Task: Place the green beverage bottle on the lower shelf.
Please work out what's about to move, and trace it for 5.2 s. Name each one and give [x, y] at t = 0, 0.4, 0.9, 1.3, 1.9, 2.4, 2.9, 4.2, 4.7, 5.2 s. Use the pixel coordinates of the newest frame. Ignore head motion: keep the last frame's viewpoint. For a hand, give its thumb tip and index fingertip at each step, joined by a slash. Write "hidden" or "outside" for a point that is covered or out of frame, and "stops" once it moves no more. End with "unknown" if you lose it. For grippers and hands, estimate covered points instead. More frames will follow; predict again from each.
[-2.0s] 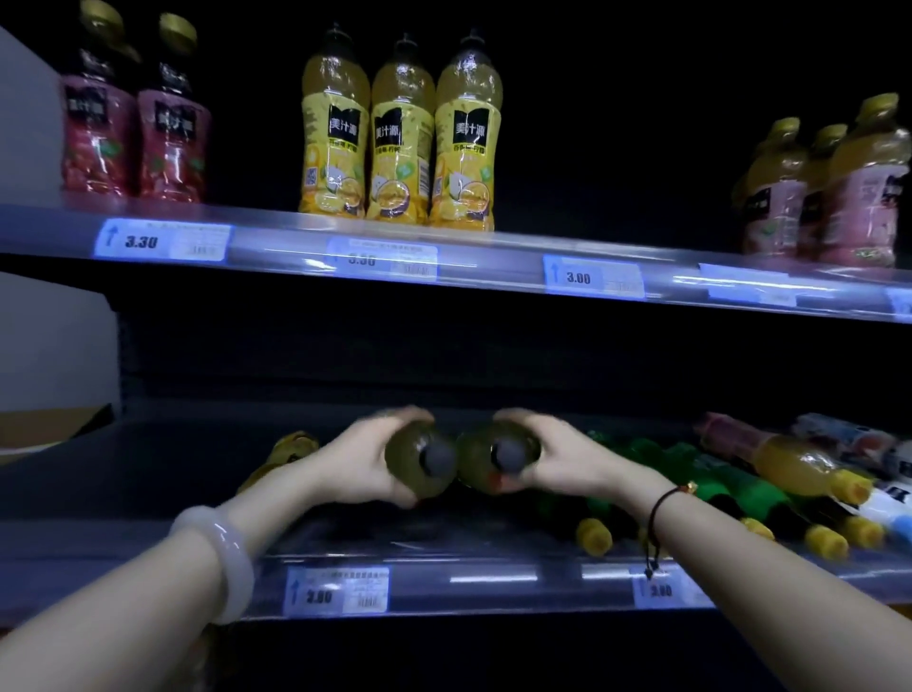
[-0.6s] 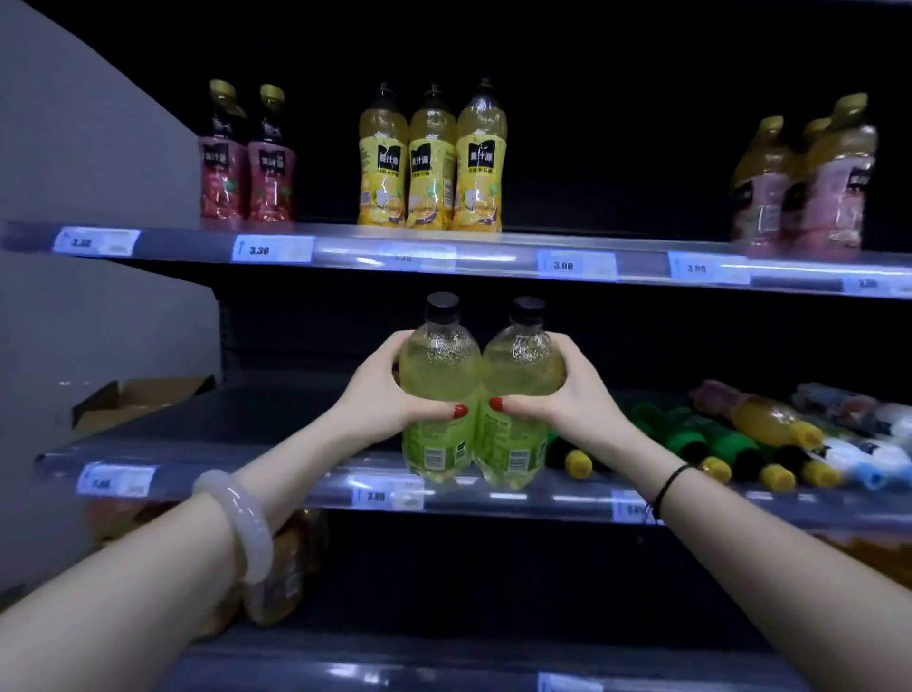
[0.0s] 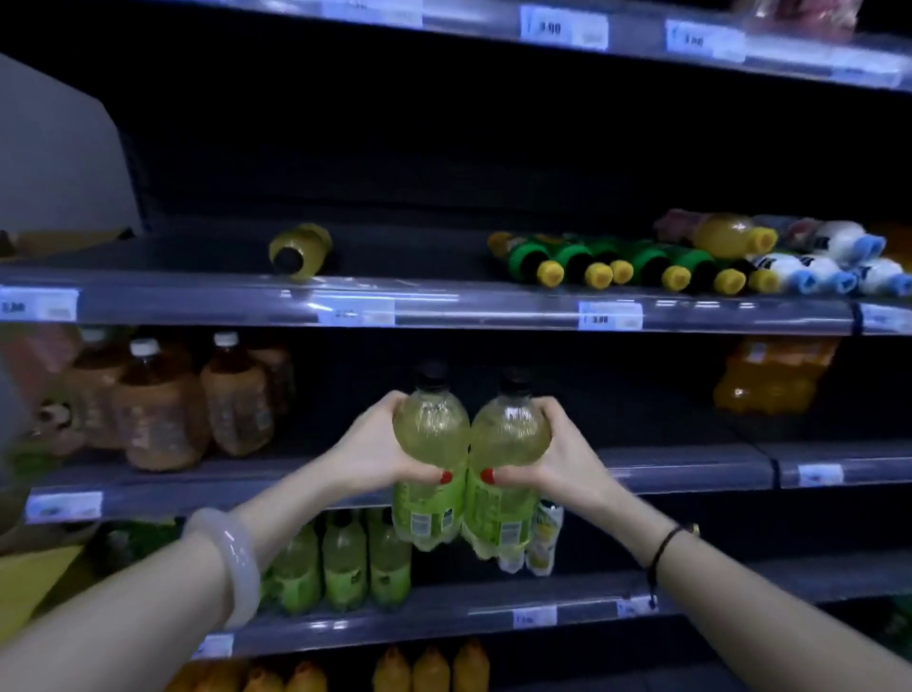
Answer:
green drink bottle with black cap: [429, 459] [436, 545] [436, 544] [437, 533] [440, 534] [437, 544] [437, 544] hidden hidden hidden
green drink bottle with black cap: [504, 468] [490, 566] [482, 561] [478, 551] [477, 544] [477, 544] [477, 544] hidden hidden hidden
yellow juice bottle with black cap: [301, 250] [301, 250] [301, 250] [301, 250] [301, 250] [301, 250] [301, 250] [359, 216] [461, 143] outside
left hand: [451, 480]/[427, 410] [452, 579]/[434, 521] [456, 565]/[423, 525] [452, 548]/[426, 525] [453, 547]/[423, 516] [447, 549]/[446, 529] [445, 443]/[449, 423] [348, 191]/[352, 171] [445, 60]/[456, 98] [508, 220]/[526, 192]
right hand: [487, 483]/[516, 415] [472, 588]/[495, 528] [466, 570]/[494, 525] [467, 549]/[483, 521] [465, 548]/[486, 515] [479, 544]/[481, 531] [467, 456]/[465, 437] [362, 250]/[355, 184] [445, 157]/[465, 121] outside

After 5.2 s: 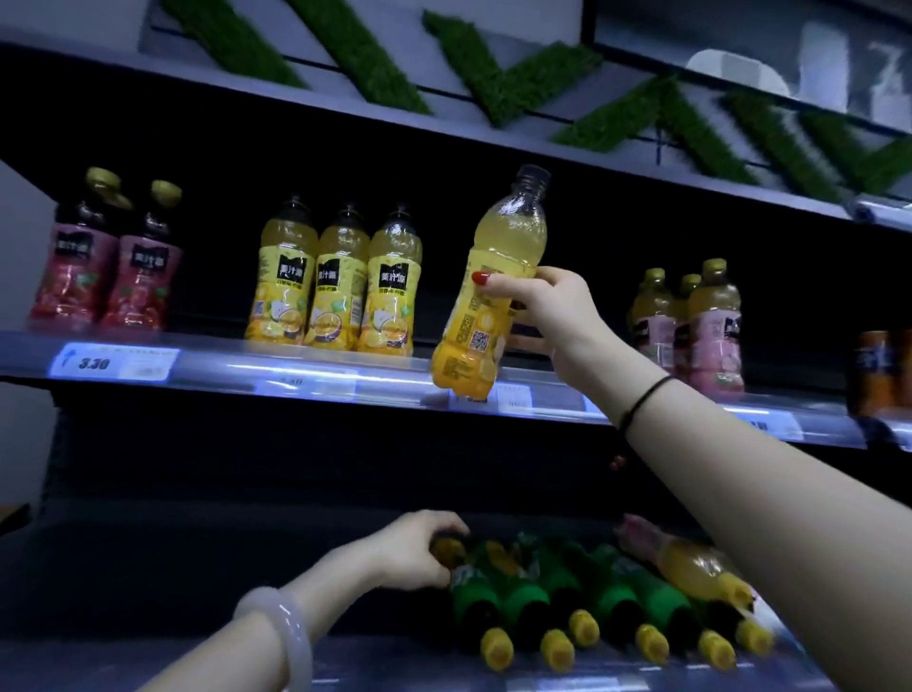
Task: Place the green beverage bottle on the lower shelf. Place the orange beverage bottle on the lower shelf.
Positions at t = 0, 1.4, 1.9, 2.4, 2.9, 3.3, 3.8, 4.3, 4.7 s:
yellow juice bottle with black cap: [493, 285] [445, 294] stops
left hand: [444, 578]/[467, 532] [432, 361]/[432, 333] [469, 402]/[474, 383] [587, 544]/[597, 504] [719, 575]/[736, 538] [788, 569]/[785, 560] outside outside outside
right hand: [478, 282]/[496, 279] [433, 283]/[444, 301] [499, 343]/[497, 330] [657, 538]/[632, 529] [810, 558]/[769, 538] [825, 552]/[799, 541] outside outside outside

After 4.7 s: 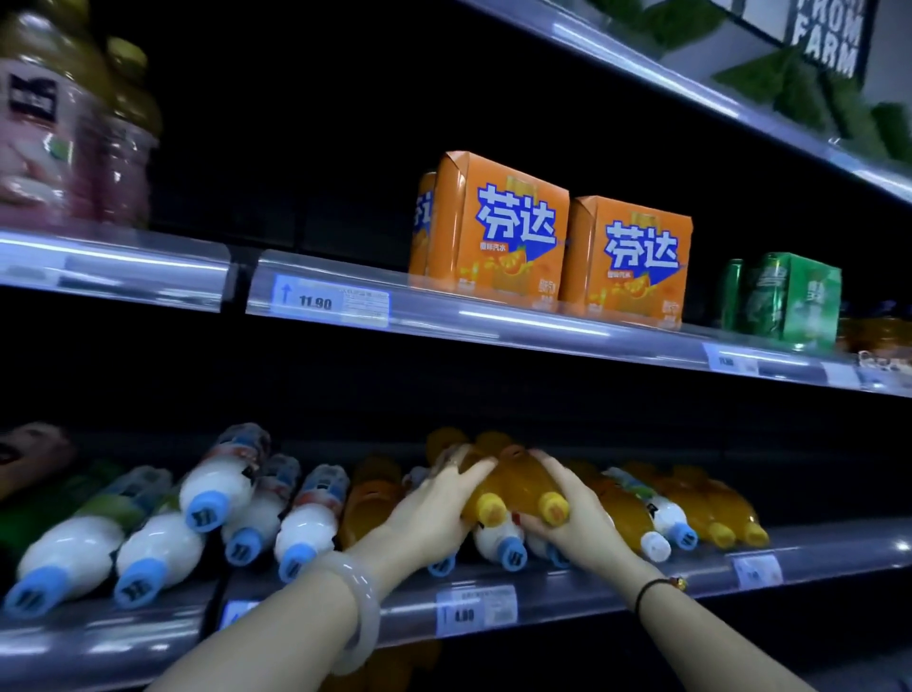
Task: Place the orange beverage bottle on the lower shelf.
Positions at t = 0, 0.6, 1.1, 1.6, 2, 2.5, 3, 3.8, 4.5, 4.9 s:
orange soda bottle with yellow cap: [467, 475] [397, 442] outside hidden hidden hidden hidden outside outside outside
orange soda bottle with yellow cap: [524, 478] [488, 449] outside hidden hidden hidden hidden outside outside outside
left hand: [472, 504]/[500, 449] [420, 461]/[422, 388] outside unknown
right hand: [510, 515]/[526, 448] [466, 458]/[481, 392] outside unknown

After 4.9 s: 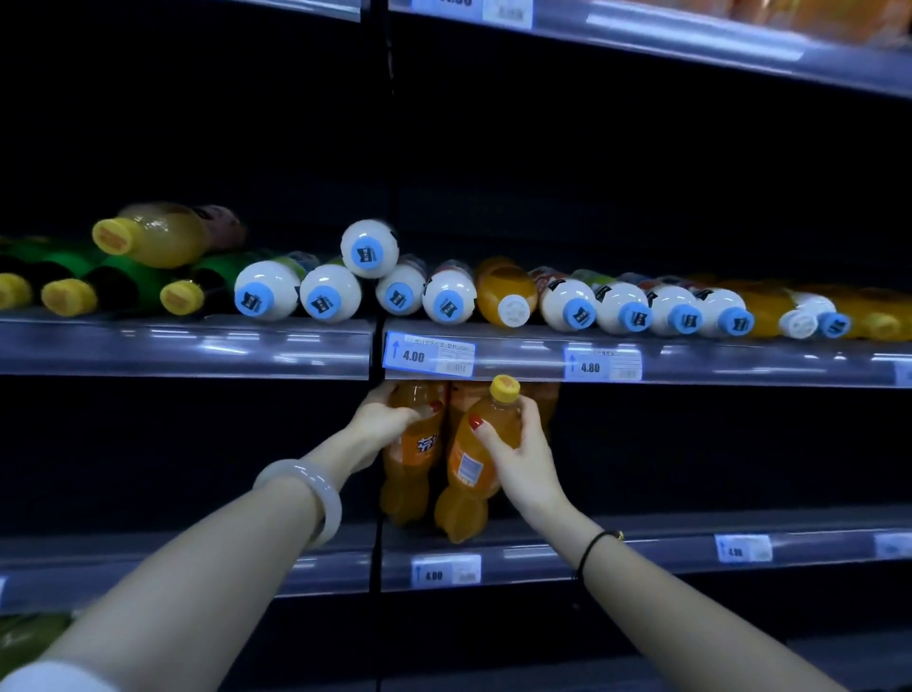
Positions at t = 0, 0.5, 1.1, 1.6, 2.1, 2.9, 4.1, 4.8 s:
orange soda bottle with yellow cap: [479, 459] [497, 462] [456, 453] [461, 450] [463, 450] [458, 430] stops
left hand: [434, 410]/[417, 380] [422, 424]/[411, 390] [411, 424]/[375, 387] [422, 443]/[397, 411] [422, 459]/[382, 418] [705, 316]/[695, 290] [880, 324]/[878, 307] outside
right hand: [477, 420]/[497, 393] [515, 419]/[533, 406] [447, 437]/[466, 402] [448, 467]/[472, 432] [470, 469]/[483, 437] [735, 336]/[712, 314] [910, 340]/[881, 301] outside

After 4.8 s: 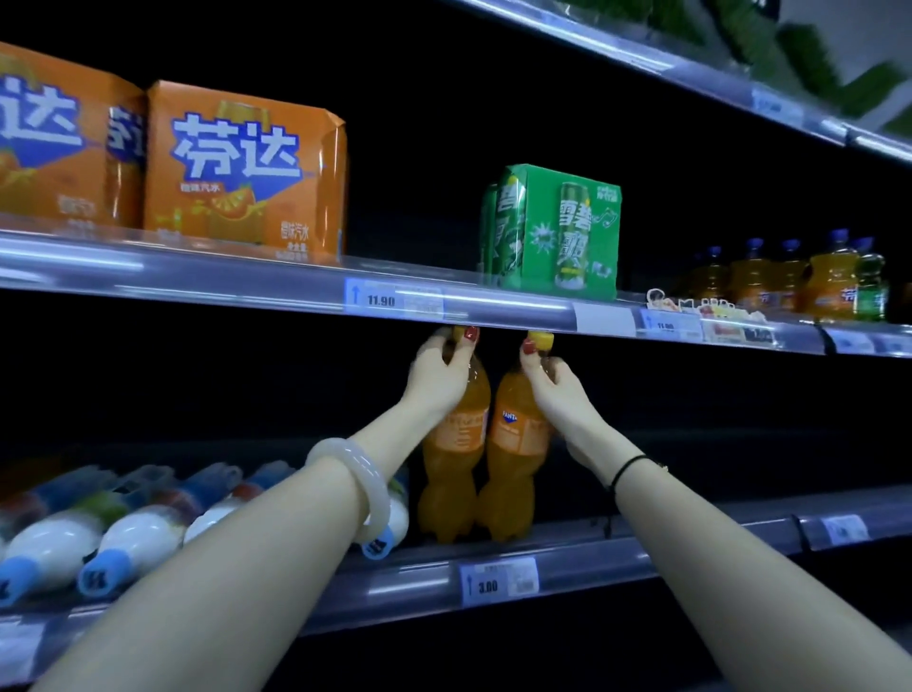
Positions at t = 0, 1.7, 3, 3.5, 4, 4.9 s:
orange soda bottle with yellow cap: [456, 435] outside outside outside outside outside
orange soda bottle with yellow cap: [519, 435] outside outside outside outside outside
left hand: [470, 336]/[452, 328] outside outside outside outside outside
right hand: [514, 348]/[523, 359] outside outside/[107, 670] outside/[141, 665] outside/[113, 659] outside

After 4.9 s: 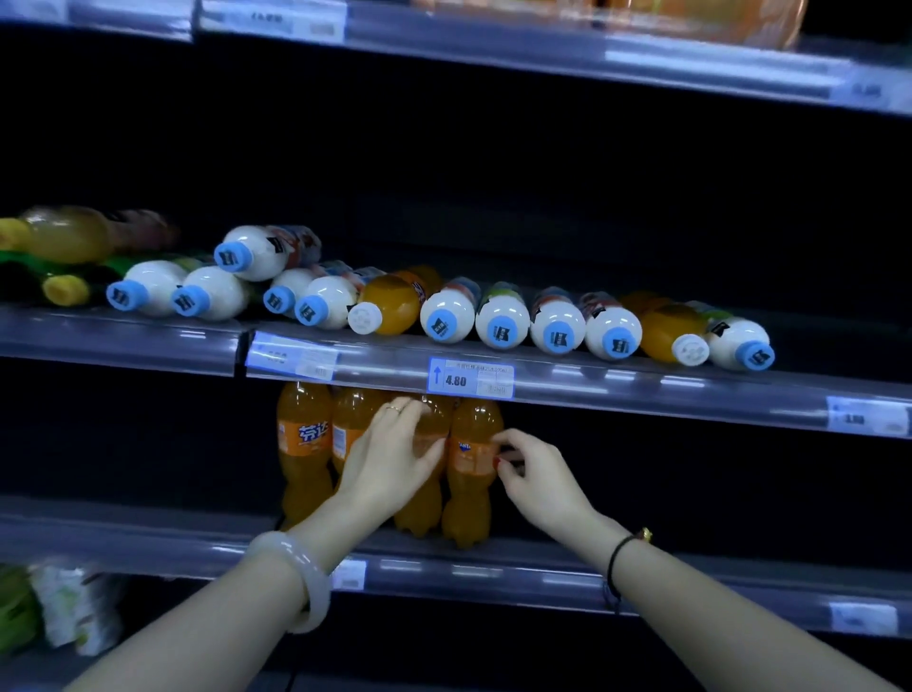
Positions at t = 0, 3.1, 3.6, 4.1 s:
orange soda bottle with white cap: [393, 301] hidden hidden [612, 504]
orange soda bottle with white cap: [665, 327] hidden hidden [685, 488]

